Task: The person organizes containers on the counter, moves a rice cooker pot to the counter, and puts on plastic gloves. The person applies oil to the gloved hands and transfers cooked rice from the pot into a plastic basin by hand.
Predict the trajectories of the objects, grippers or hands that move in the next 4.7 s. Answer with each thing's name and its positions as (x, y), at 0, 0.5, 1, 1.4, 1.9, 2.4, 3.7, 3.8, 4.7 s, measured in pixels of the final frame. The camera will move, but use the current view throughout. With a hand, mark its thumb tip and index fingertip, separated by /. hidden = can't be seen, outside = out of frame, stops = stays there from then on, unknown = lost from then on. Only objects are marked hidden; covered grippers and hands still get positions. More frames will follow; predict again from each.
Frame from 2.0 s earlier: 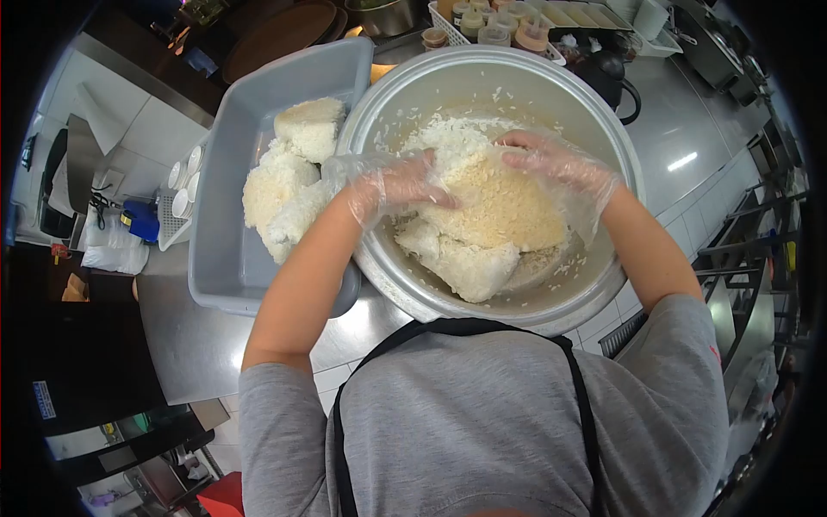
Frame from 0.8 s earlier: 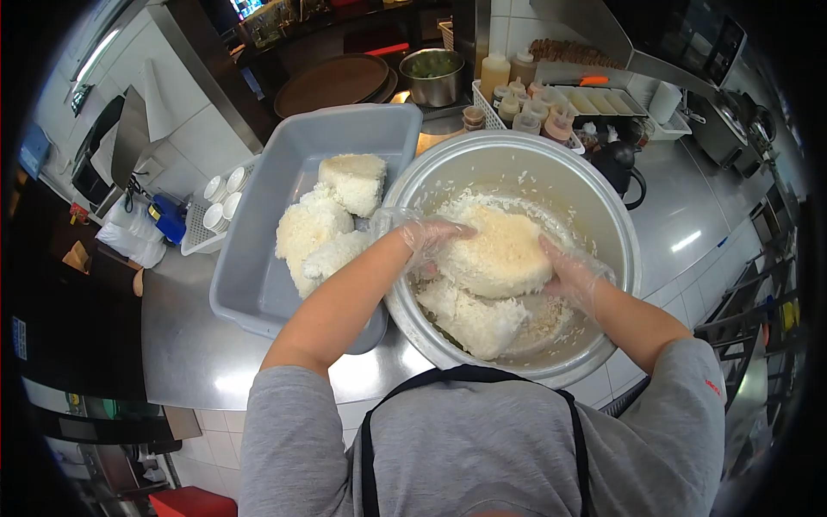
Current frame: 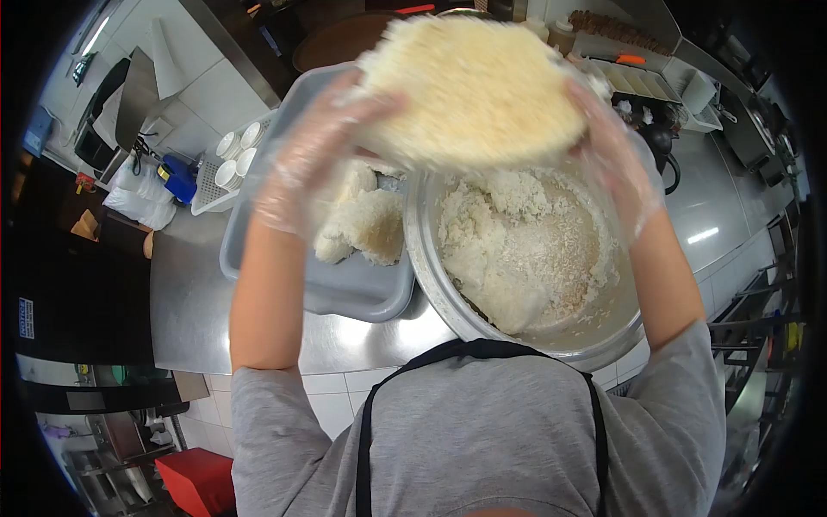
large browned rice slab: (468, 93) (320, 182) stops
white rice chunk: (501, 292) (501, 292) (501, 292) (501, 292) (512, 295) (507, 291) (508, 266) (520, 237) (393, 107)
small white rice clump: (517, 194) (517, 194) (517, 194) (485, 195) (503, 105) (375, 174) (384, 181) stops
left hand: (411, 93)/(392, 74) (279, 196)/(282, 201) (286, 204)/(269, 205) (489, 226)/(472, 189) (467, 300)/(478, 274) (465, 304)/(480, 274) (469, 239)/(475, 216) (461, 192)/(459, 167) (319, 244)/(315, 247)
right hand: (568, 72)/(558, 81) (343, 136)/(359, 132) (471, 138)/(480, 148) (473, 217)/(473, 186) (511, 110)/(492, 92) (371, 184)/(358, 159) (536, 270)/(513, 249) (550, 241)/(530, 224) (396, 84)/(395, 91)

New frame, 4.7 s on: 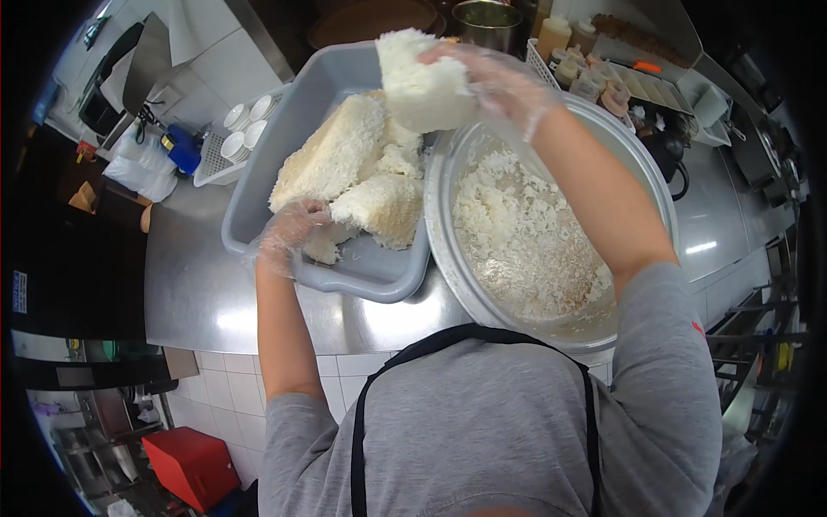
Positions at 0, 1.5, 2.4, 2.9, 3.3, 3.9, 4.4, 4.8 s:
right hand: (432, 60)/(426, 69) (541, 149)/(538, 152) (554, 191)/(564, 195) (460, 217)/(457, 212) (600, 285)/(600, 283) (532, 207)/(536, 203) (563, 334)/(566, 316) (552, 190)/(562, 184)

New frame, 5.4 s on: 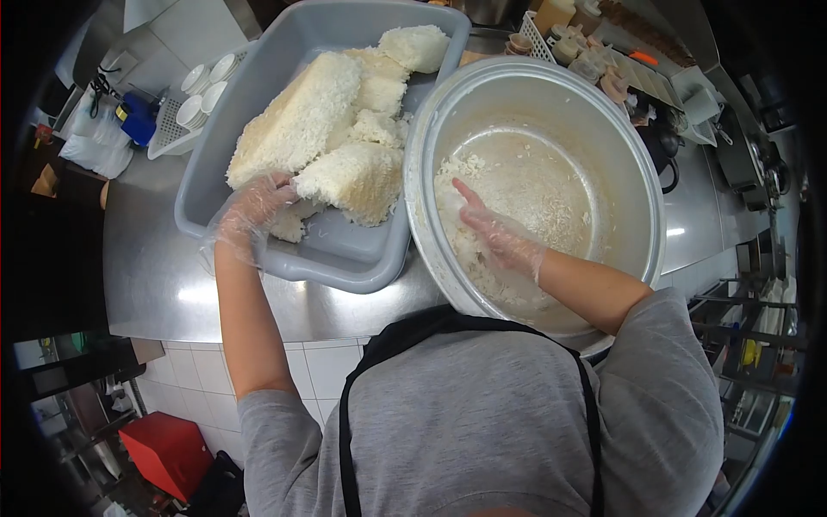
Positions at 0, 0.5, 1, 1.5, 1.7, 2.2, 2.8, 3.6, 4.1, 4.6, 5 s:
handful of loose rice: (456, 207) (498, 155) (359, 112) (367, 119) stops
right hand: (457, 216)/(455, 188) (502, 150)/(494, 135) (360, 75)/(368, 67) (488, 115)/(461, 117) (512, 198)/(512, 203) (450, 108)/(456, 89) (477, 175)/(477, 165) (410, 89)/(402, 98) (450, 42)/(459, 71) (448, 165)/(450, 150) (493, 309)/(477, 281)

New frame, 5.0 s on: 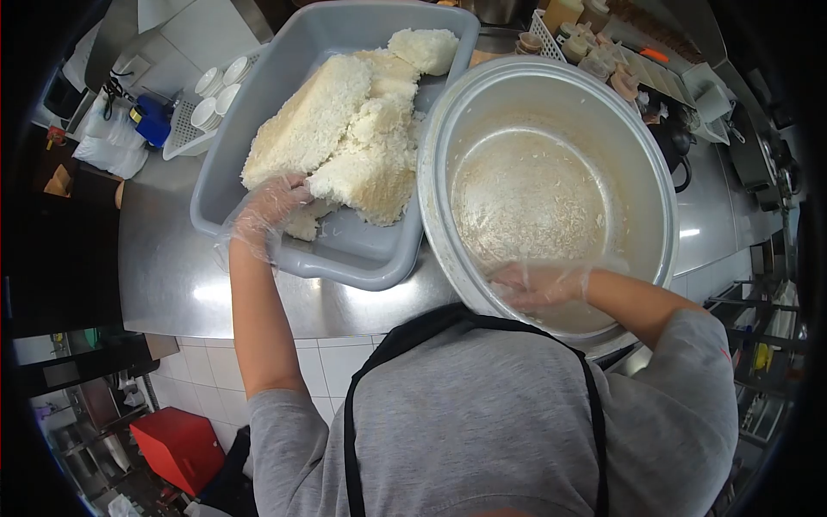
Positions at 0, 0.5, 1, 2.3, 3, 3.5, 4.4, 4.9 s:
handful of loose rice: hidden (468, 215) (460, 89) (384, 118) stops
left hand: (307, 198)/(309, 197) (308, 197)/(309, 197) (309, 196)/(309, 195) (312, 203)/(306, 176) (309, 203)/(311, 180) stops
right hand: (504, 309)/(489, 280) (462, 179)/(456, 187) (485, 52)/(456, 69) (563, 185)/(570, 171) (499, 160)/(499, 161) (497, 139)/(495, 137) (539, 105)/(532, 105) (522, 286)/(522, 288)

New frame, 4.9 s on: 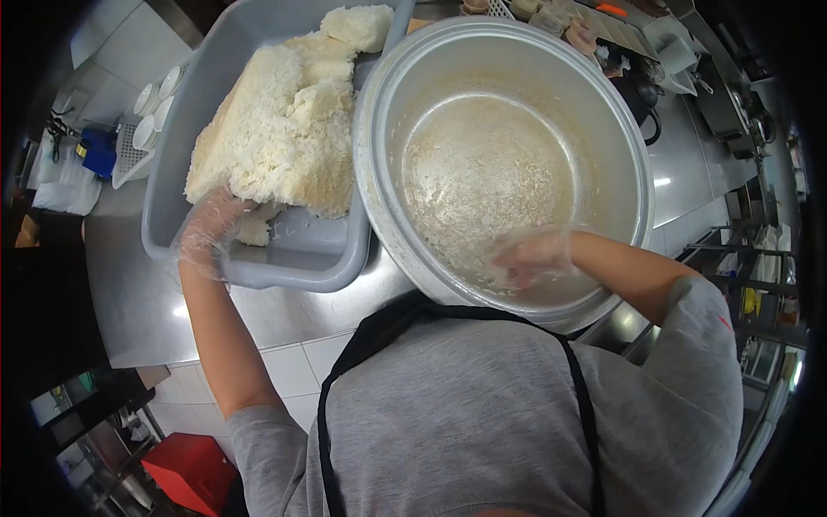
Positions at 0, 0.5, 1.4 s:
right hand: (490, 261)/(492, 262) (518, 262)/(483, 209) (455, 219)/(446, 208)

